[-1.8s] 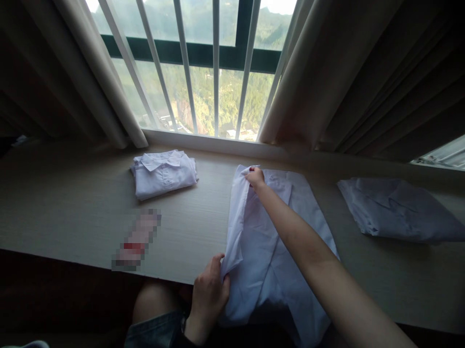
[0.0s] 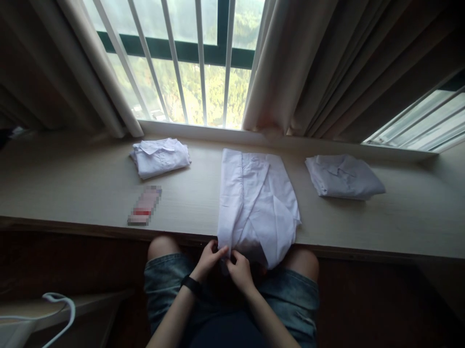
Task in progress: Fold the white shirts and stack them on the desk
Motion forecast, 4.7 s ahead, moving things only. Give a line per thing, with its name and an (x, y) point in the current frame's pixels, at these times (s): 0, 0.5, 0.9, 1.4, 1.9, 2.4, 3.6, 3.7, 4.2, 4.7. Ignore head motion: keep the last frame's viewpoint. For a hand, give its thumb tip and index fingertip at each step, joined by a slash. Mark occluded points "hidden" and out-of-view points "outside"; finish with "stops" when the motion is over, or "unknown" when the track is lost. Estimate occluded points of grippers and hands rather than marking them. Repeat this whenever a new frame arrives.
left hand: (227, 247)/(224, 244) (233, 248)/(230, 243) (227, 244)/(222, 242) (219, 227)/(211, 224) (215, 246)/(207, 231) (254, 209)/(257, 199) (252, 208)/(257, 201) (254, 208)/(257, 200) (258, 211)/(260, 200) (268, 196)/(271, 190)
right hand: (225, 256)/(222, 257) (237, 218)/(244, 210) (238, 210)/(236, 205) (237, 213)/(241, 200) (227, 214)/(225, 204) (292, 218)/(299, 215) (285, 219)/(285, 219) (281, 225)/(280, 224) (268, 246)/(270, 244) (270, 242)/(269, 248)

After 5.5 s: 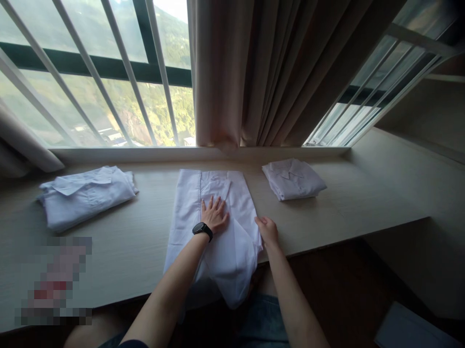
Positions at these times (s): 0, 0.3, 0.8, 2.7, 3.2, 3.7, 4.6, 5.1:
white shirt: (214, 235) (215, 232) (211, 232) (205, 236) (202, 237) (198, 231) (199, 242) (196, 247)
left hand: (228, 212)/(226, 200) (222, 201)/(222, 193) (222, 202)/(222, 194) (205, 176)/(203, 171) (208, 179)/(210, 177) (212, 227)/(212, 214) (172, 289)/(162, 283) (172, 282)/(176, 270)
right hand: (254, 217)/(258, 216) (238, 187)/(239, 191) (214, 173)/(214, 175) unknown

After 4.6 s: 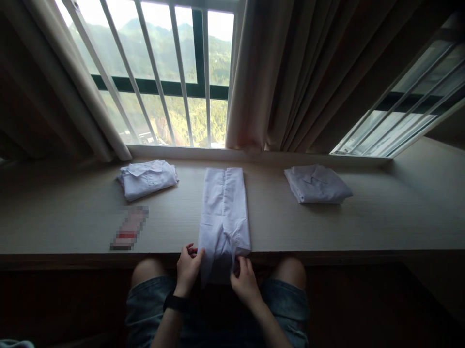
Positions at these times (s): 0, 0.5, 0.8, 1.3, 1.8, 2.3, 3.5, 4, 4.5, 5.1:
white shirt: (225, 220) (222, 224) (222, 226) (226, 230) (225, 239) (219, 245) (239, 222) stops
left hand: (203, 248)/(195, 245) (207, 240)/(208, 235) (202, 243)/(201, 246) (213, 302)/(217, 280) (190, 255)/(194, 250) (164, 257)/(175, 239) (205, 219)/(205, 216) (223, 225)/(218, 221) (192, 232)/(185, 235) (178, 231)/(172, 235)
right hand: (236, 270)/(234, 261) (241, 222)/(245, 223) (240, 221)/(245, 223) (241, 211)/(242, 209) (259, 219)/(262, 219) (263, 228)/(267, 225) (327, 248)/(332, 248) (320, 233)/(321, 233) (319, 238)/(321, 239) (322, 236)/(323, 236)

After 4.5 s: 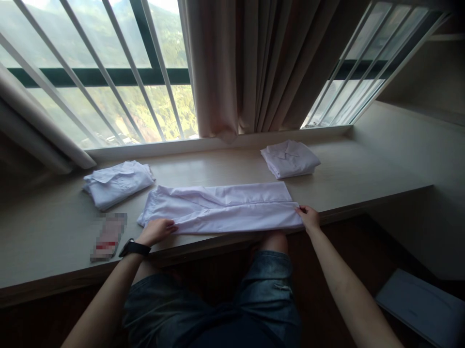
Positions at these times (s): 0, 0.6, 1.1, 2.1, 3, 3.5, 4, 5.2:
left hand: (176, 227)/(169, 232) (160, 231)/(155, 235) (211, 227)/(214, 214) (196, 206)/(197, 195) unknown
right hand: (295, 207)/(297, 208) (297, 205)/(298, 205) (238, 207)/(235, 197) (206, 209)/(203, 202) (241, 210)/(240, 201) (242, 211)/(241, 202) (244, 210)/(241, 202) (234, 210)/(231, 203)

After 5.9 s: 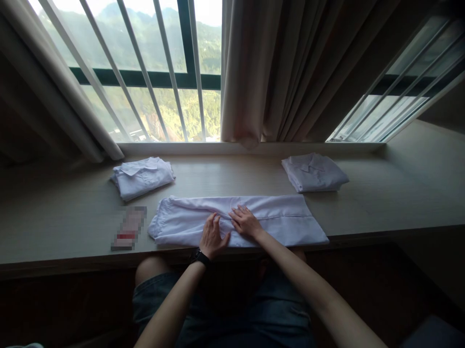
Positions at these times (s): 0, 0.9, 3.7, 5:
white shirt: (237, 220) (232, 219) (209, 222) (207, 220)
left hand: (228, 232)/(222, 215) (238, 226)/(243, 215) unknown
right hand: (233, 222)/(228, 214) (304, 211)/(309, 214) (251, 209)/(247, 200) (258, 253)/(244, 230)

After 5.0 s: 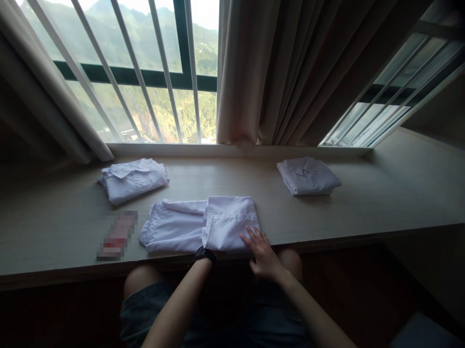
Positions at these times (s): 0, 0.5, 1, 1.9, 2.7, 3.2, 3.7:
white shirt: (202, 225) (203, 227) (203, 226) (207, 230) (234, 223) stops
right hand: (255, 259)/(241, 236) (260, 254)/(247, 239) (225, 236)/(222, 223) (211, 234)/(215, 217) (213, 230)/(213, 216) unknown

